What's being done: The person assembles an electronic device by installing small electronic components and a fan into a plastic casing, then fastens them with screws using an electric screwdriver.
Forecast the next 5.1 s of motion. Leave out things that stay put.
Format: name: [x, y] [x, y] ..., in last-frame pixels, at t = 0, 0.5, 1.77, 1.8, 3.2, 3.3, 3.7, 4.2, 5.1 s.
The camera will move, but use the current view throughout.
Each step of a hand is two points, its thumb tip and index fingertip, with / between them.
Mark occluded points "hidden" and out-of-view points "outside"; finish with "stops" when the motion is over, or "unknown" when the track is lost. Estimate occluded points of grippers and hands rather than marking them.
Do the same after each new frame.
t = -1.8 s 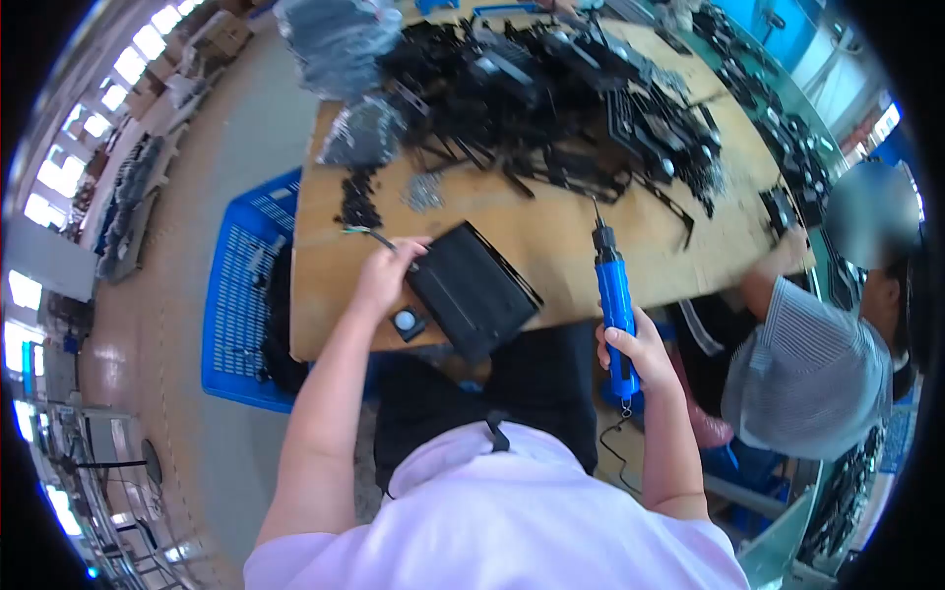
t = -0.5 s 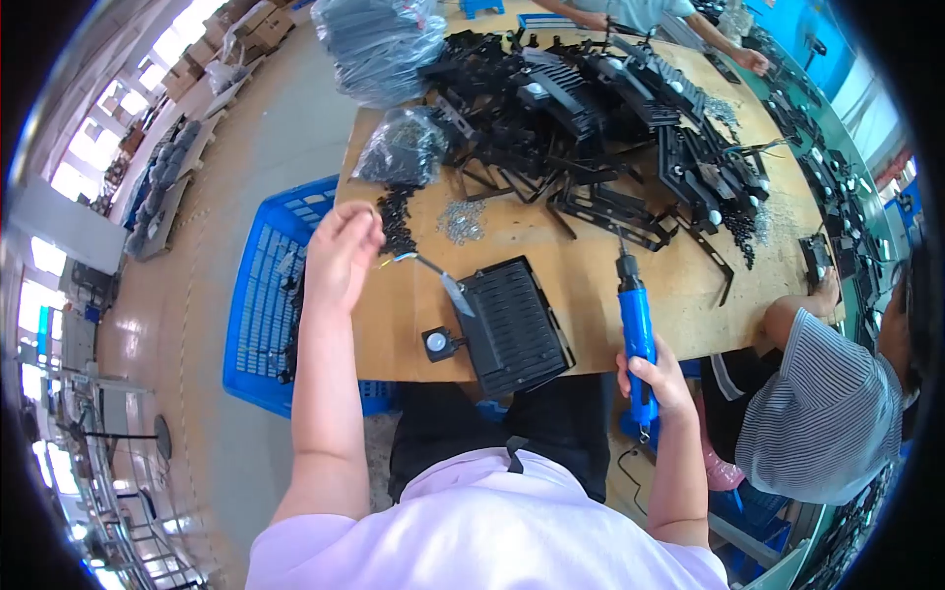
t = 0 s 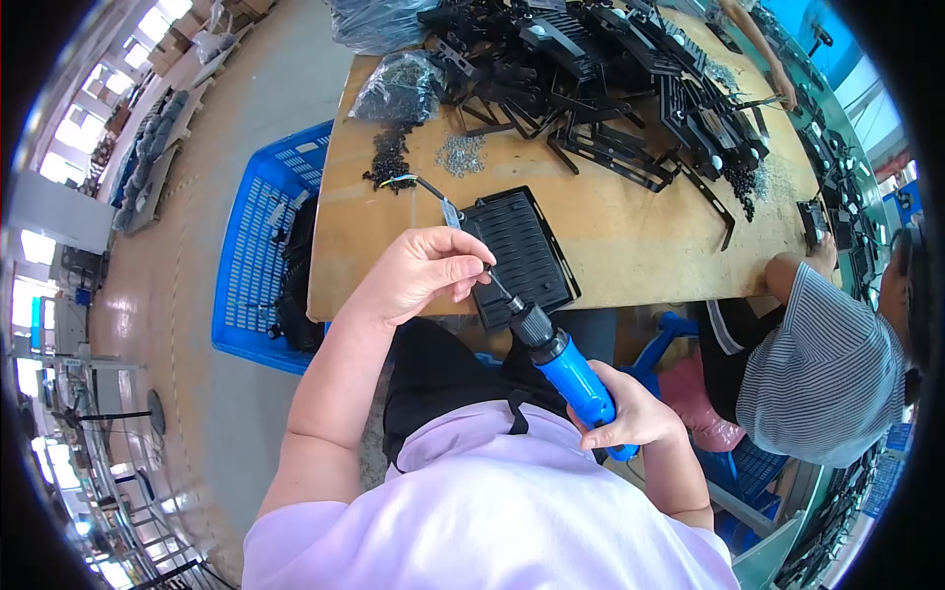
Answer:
blue electric screwdriver: [569, 373] [576, 391] [624, 372] [624, 370] [598, 409] [603, 410] [599, 402] [599, 398] [598, 394]
small black screw: [487, 270] [498, 290] [573, 254] [574, 253] [546, 319] [557, 317] [553, 311] stops
left hand: [476, 265]/[486, 261] [486, 289]/[494, 285] [479, 153]/[479, 152] [478, 152]/[478, 152] [523, 298]/[528, 292] [527, 300]/[529, 294] [542, 303]/[546, 300] [544, 303]/[549, 301] [556, 255]/[578, 242]
right hand: [575, 457]/[567, 377] [582, 467]/[571, 401] [634, 432]/[602, 377] [635, 431]/[603, 376] [597, 457]/[591, 424] [601, 455]/[592, 424] [595, 447]/[589, 414] [596, 446]/[590, 415] [599, 438]/[590, 410]

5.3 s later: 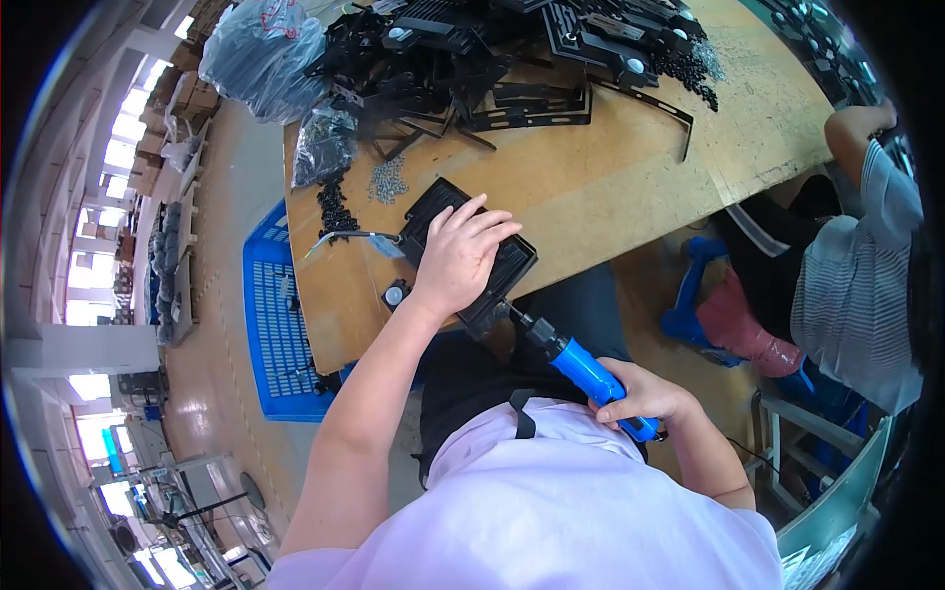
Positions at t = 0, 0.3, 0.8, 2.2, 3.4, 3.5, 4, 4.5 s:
blue electric screwdriver: [586, 372] [579, 373] [574, 385] [569, 376] [590, 373] [597, 368] [618, 353] [619, 307]
black finned casing with sensor and cable: [467, 251] [465, 250] [463, 250] [459, 240] [456, 243] [460, 241] [460, 242] [418, 240]
left hand: [494, 244]/[513, 228] [492, 245]/[510, 234] [494, 244]/[509, 233] [493, 243]/[509, 219] [501, 247]/[509, 221] [497, 256]/[506, 227] [493, 255]/[504, 227] [438, 223]/[440, 187]
right hand: [592, 422]/[586, 386] [585, 425]/[579, 388] [575, 433]/[572, 398] [577, 417]/[559, 396] [600, 433]/[590, 386] [607, 427]/[596, 385] [623, 416]/[617, 377] [617, 374]/[617, 339]

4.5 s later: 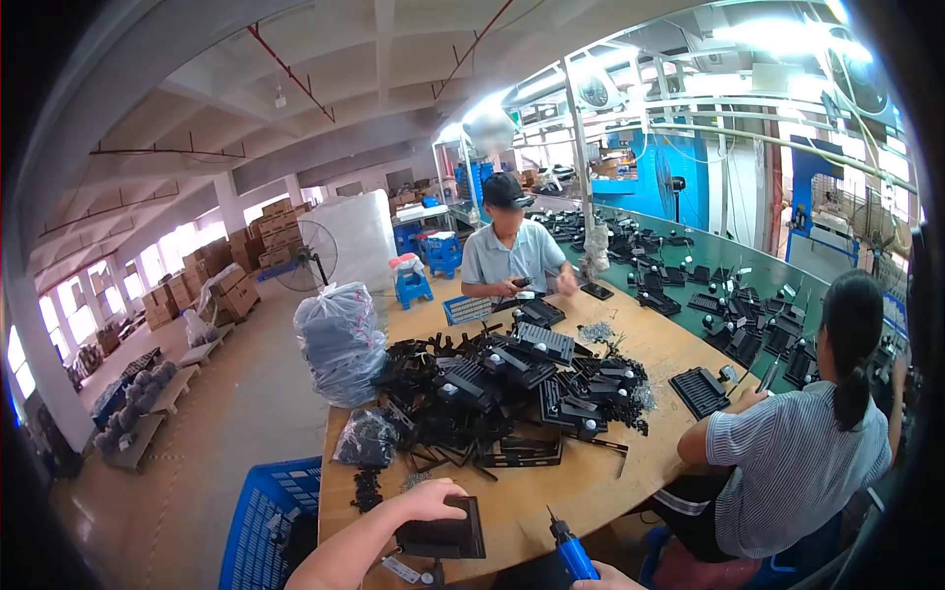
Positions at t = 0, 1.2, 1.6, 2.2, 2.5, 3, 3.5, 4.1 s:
blue electric screwdriver: [574, 556] [538, 520] [538, 516] [537, 517] [538, 518] [552, 512] stops
left hand: [462, 517]/[465, 497] [262, 553]/[263, 557] [261, 568]/[256, 572] [470, 496]/[484, 462] [445, 456]/[460, 424] [385, 515]/[379, 495] [448, 395]/[428, 389] [447, 381]/[436, 375]
right hand: [576, 588]/[575, 576] [525, 526]/[528, 530] [526, 522]/[530, 522] [525, 525]/[527, 524] [527, 525]/[528, 527] [547, 519]/[545, 519] stops

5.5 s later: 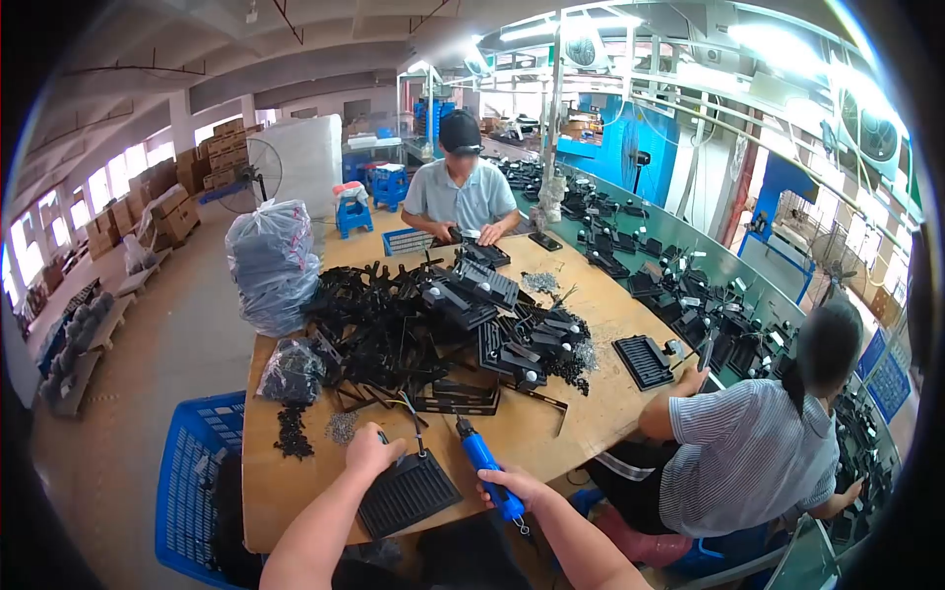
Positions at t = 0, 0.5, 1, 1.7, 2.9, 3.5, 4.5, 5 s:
black finned casing with sensor and cable: [406, 494] [394, 490] [390, 479] stops
black U-shaped metal bracket: hidden hidden hidden hidden hidden hidden [297, 401] [343, 489]
left hand: [400, 446]/[380, 436] [406, 441]/[403, 431] [392, 476]/[374, 446] [356, 452]/[344, 447] [294, 421]/[293, 414] [337, 397]/[331, 401] [306, 417]/[295, 421] [375, 515]/[362, 521]

